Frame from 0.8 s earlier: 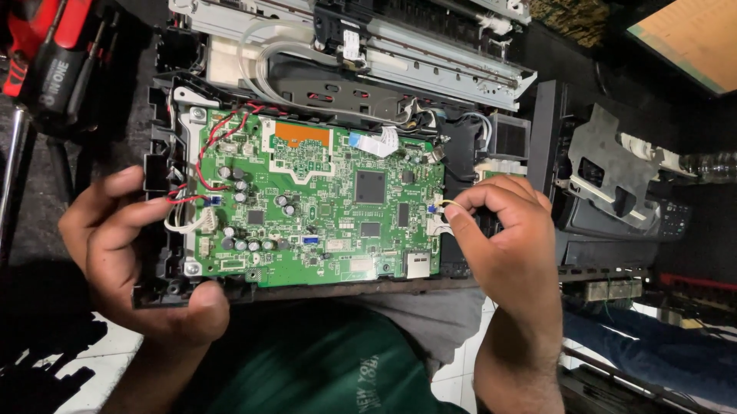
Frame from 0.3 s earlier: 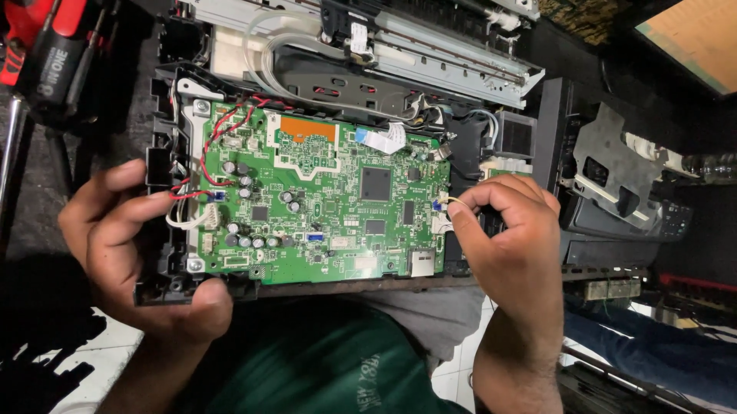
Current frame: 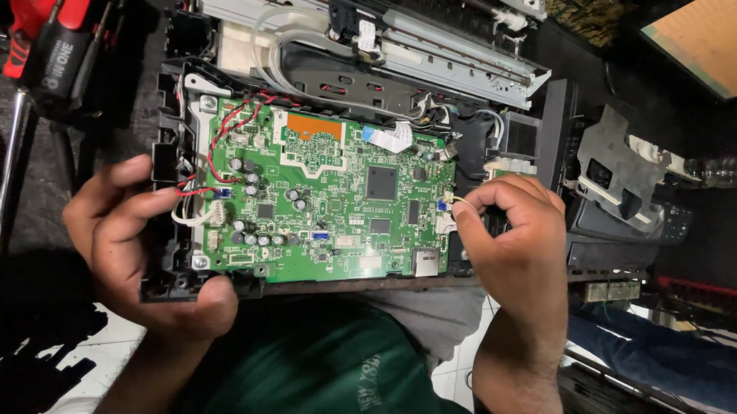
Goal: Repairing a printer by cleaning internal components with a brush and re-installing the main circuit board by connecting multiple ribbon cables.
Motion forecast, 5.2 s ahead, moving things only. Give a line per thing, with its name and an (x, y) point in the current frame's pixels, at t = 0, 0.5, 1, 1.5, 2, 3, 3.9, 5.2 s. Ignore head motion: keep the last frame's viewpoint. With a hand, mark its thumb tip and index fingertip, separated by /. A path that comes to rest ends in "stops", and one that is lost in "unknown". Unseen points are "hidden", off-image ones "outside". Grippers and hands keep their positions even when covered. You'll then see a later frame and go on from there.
right hand: (459, 209)/(469, 226) (459, 205)/(468, 222) (452, 206)/(461, 223) (449, 210)/(448, 188) (456, 206)/(457, 208) (453, 207)/(450, 213) (495, 198)/(485, 187) (483, 179)/(503, 166)

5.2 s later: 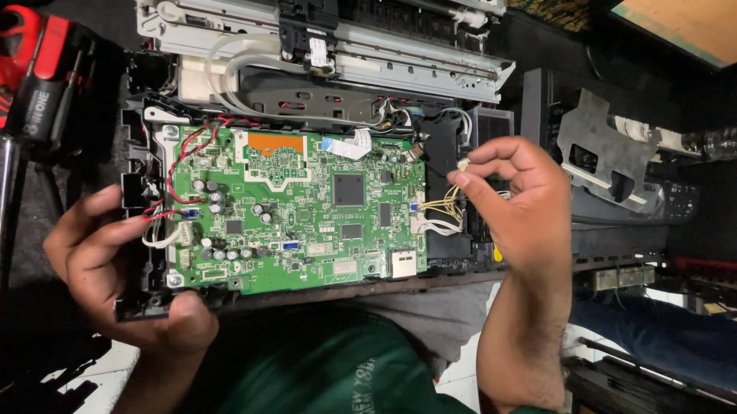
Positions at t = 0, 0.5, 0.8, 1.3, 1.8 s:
yellow-wired cable with white connector: (463, 166) (466, 166) (433, 193) (422, 197) (419, 197)
right hand: (452, 175)/(470, 160) (460, 172)/(476, 158) (432, 201)/(432, 184) (432, 199)/(424, 193) (427, 196)/(421, 192)

